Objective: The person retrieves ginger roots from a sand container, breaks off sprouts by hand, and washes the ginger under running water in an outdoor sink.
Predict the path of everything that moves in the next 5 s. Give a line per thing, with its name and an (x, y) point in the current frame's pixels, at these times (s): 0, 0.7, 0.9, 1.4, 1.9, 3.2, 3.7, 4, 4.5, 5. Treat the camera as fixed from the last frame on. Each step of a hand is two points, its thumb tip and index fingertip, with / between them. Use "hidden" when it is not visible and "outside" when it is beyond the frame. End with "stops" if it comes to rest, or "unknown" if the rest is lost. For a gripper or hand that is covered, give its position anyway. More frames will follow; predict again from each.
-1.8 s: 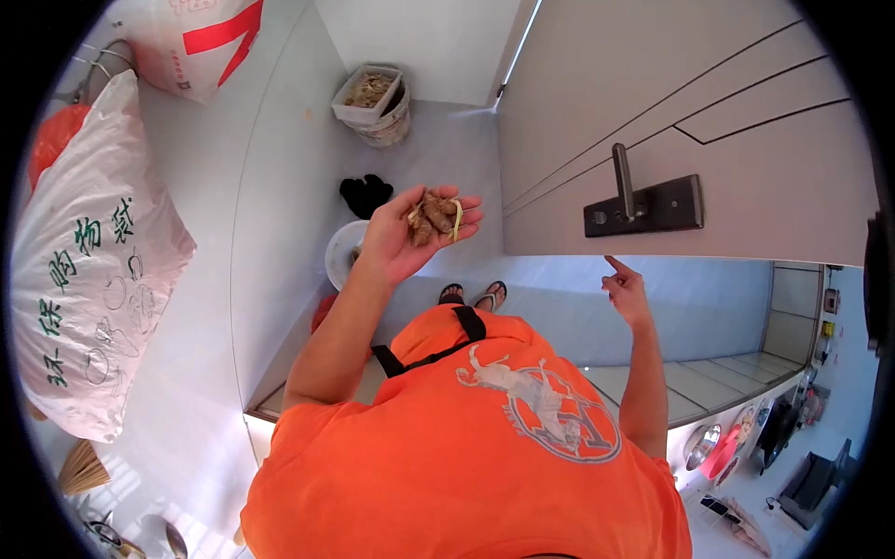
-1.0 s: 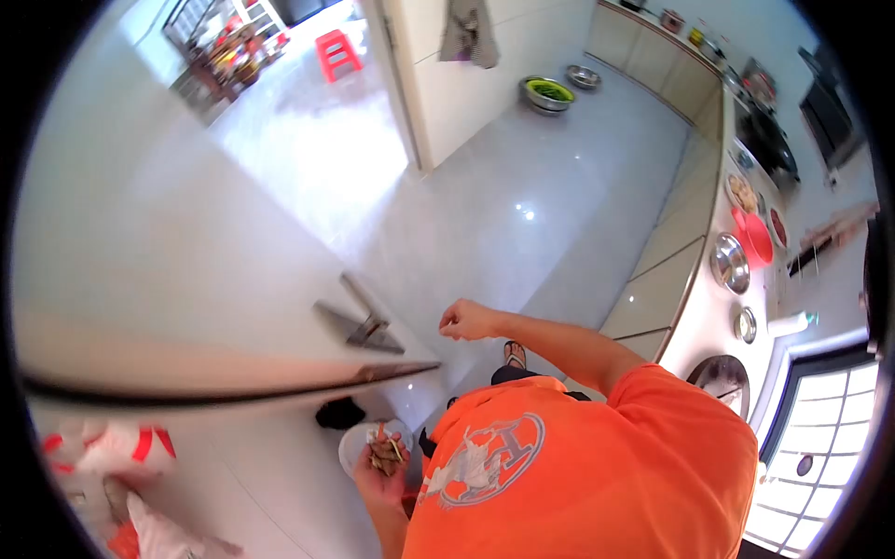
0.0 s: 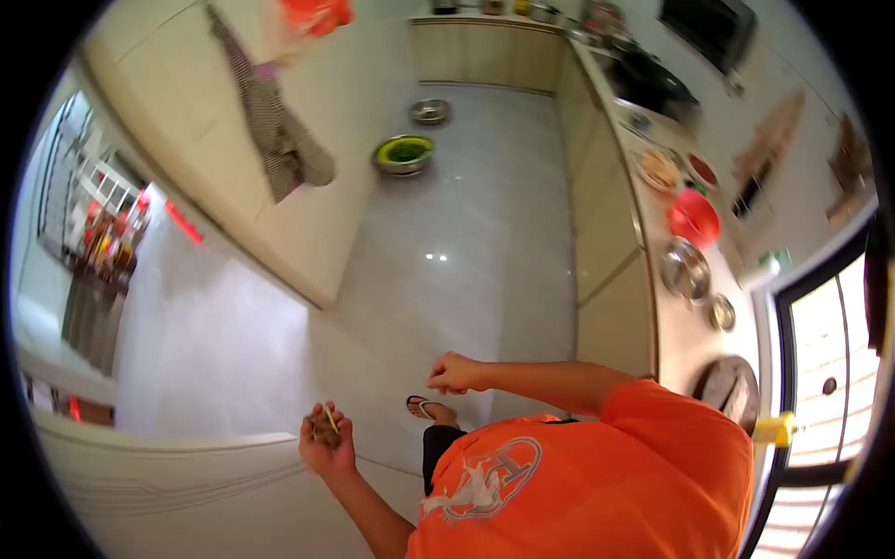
bunch of ginger roots: (326, 428) (221, 380) (187, 373) (129, 367) (99, 350) (75, 356) (69, 378) (75, 401) (70, 430) (72, 464)
small ginger piece: hidden hidden hidden (155, 319) (136, 301) (87, 324) (75, 353) (72, 382) (70, 412) (70, 453)
pale green ginger sprouts: (333, 419) (224, 372) (189, 365) (129, 359) (99, 343) (75, 351) (69, 375) (74, 399) (69, 428) (71, 462)
left hand: (306, 418)/(316, 405) (209, 378)/(212, 367) (179, 374)/(181, 363) (123, 374)/(124, 361) (95, 356)/(96, 344) (72, 361)/(73, 352) (68, 384)/(68, 377) (74, 406)/(74, 402) (70, 435)/(69, 431) (73, 469)/(71, 465)
right hand: (430, 382)/(434, 385) (302, 316)/(309, 319) (247, 312)/(252, 314) (149, 327)/(153, 328) (131, 304)/(134, 307) (85, 324)/(86, 327) (74, 356)/(76, 357) (71, 386)/(72, 387) (70, 416)/(71, 415) (71, 458)/(72, 458)

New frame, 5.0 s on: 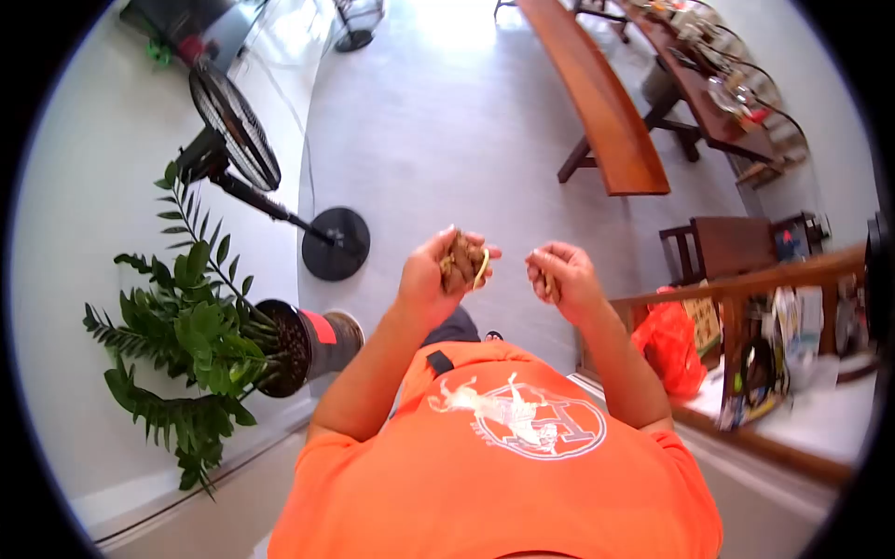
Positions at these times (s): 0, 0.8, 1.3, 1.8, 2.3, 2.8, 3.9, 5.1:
bunch of ginger roots: (463, 264) (465, 0) outside outside outside outside outside outside
small ginger piece: (551, 286) (491, 1) hidden hidden hidden hidden hidden hidden
pale green ginger sprouts: (482, 264) (472, 1) outside outside outside outside outside hidden
left hand: (450, 228)/(480, 239) outside outside outside outside outside outside outside
right hand: (538, 252)/(533, 264) (480, 2)/(477, 0) outside outside outside outside outside outside

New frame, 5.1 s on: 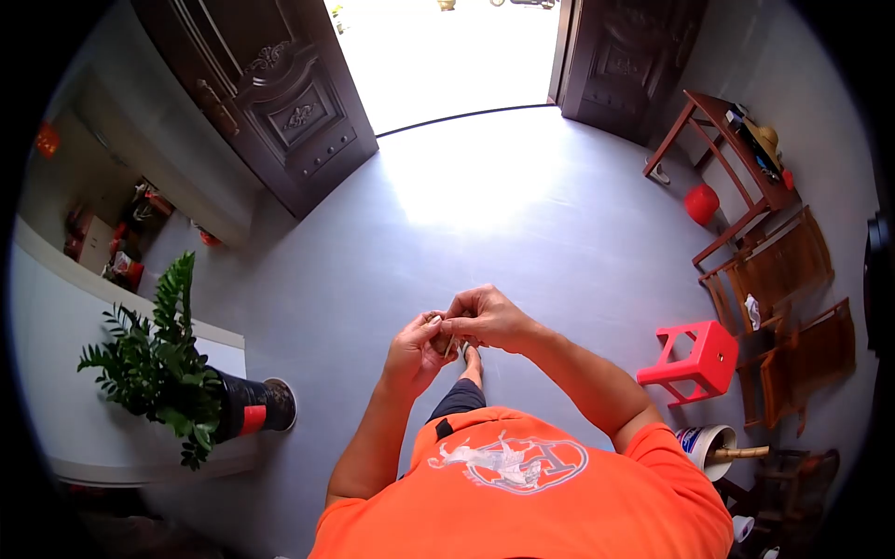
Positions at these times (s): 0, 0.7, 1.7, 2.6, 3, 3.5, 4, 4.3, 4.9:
bunch of ginger roots: (443, 340) (474, 83) (432, 13) outside outside outside outside outside outside
left hand: (436, 322)/(446, 316) (473, 77)/(479, 78) (433, 11)/(436, 12) outside outside outside outside outside outside
right hand: (444, 323)/(451, 327) (480, 74)/(483, 79) (437, 9)/(438, 11) outside outside outside outside outside outside

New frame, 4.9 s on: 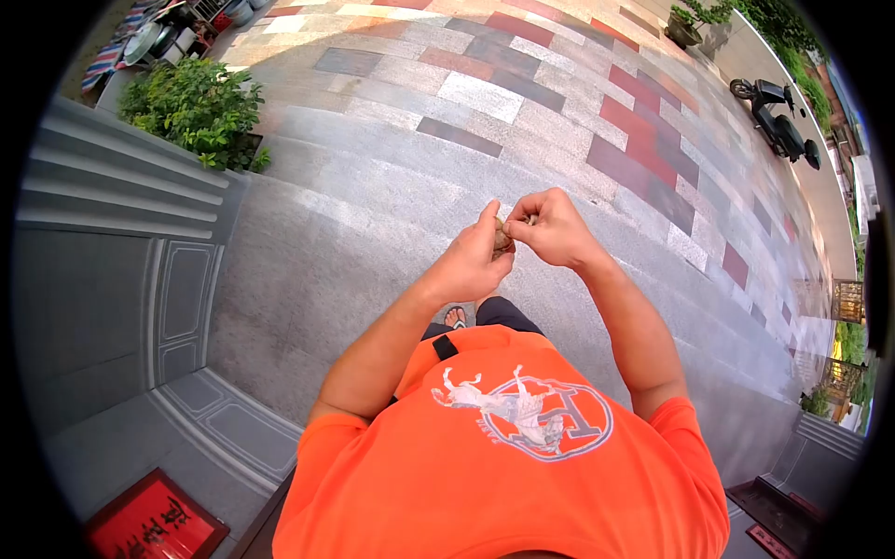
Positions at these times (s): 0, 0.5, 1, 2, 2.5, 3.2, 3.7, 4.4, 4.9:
bunch of ginger roots: (501, 238) (487, 104) (511, 66) (466, 5) outside outside outside outside outside
small ginger piece: (573, 239) (546, 103) hidden hidden hidden hidden hidden hidden hidden
pale green ginger sprouts: (517, 242) (496, 112) (519, 71) (475, 10) outside outside outside outside outside
left hand: (510, 254)/(495, 206) (487, 93)/(502, 85) (514, 54)/(526, 54) outside/(479, 1) outside outside outside outside outside
right hand: (513, 228)/(513, 232) (527, 82)/(525, 89) (524, 58)/(531, 68) (478, 4)/(481, 5) outside outside outside outside outside

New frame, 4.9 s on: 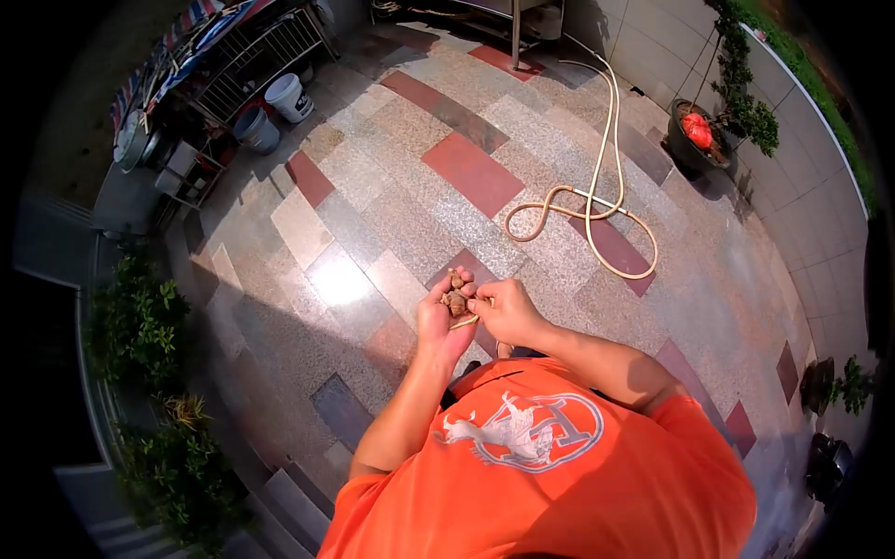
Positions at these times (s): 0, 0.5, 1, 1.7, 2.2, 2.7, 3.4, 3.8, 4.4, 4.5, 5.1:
bunch of ginger roots: (456, 298) (417, 111) (445, 25) outside outside outside outside outside outside outside outside
pale green ginger sprouts: (464, 321) (435, 114) (486, 10) outside outside outside hidden hidden hidden hidden hidden
left hand: (449, 277)/(459, 271) (411, 103)/(419, 95) (441, 20)/(450, 18) outside outside outside outside outside outside outside outside
right hand: (474, 302)/(478, 310) (438, 102)/(438, 107) (489, 6)/(488, 10) outside outside outside outside outside outside outside outside

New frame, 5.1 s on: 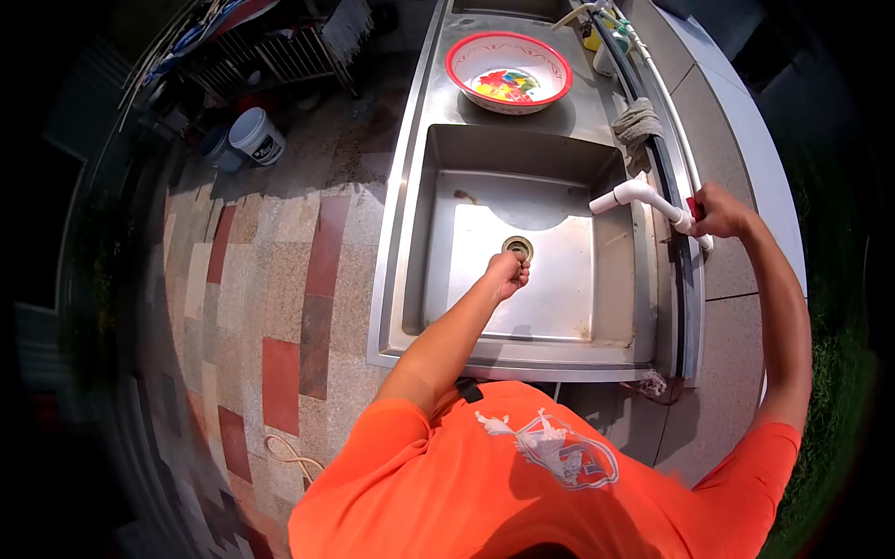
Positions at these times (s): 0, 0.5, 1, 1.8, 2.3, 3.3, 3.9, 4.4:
bunch of ginger roots: (520, 260) (518, 252) (516, 244) (541, 252) stops
left hand: (523, 258)/(525, 260) (530, 242)/(532, 244) (523, 243)/(524, 243) (535, 235)/(541, 240) (529, 234)/(538, 241) (530, 239)/(541, 239) (535, 235)/(541, 250) (540, 236)/(546, 233)
right hand: (700, 236)/(702, 221) (693, 228)/(701, 218) (542, 238)/(537, 237) (545, 240)/(544, 241) (537, 248)/(539, 249) (540, 248)/(541, 250) (544, 239)/(543, 247) (541, 251)/(542, 258)

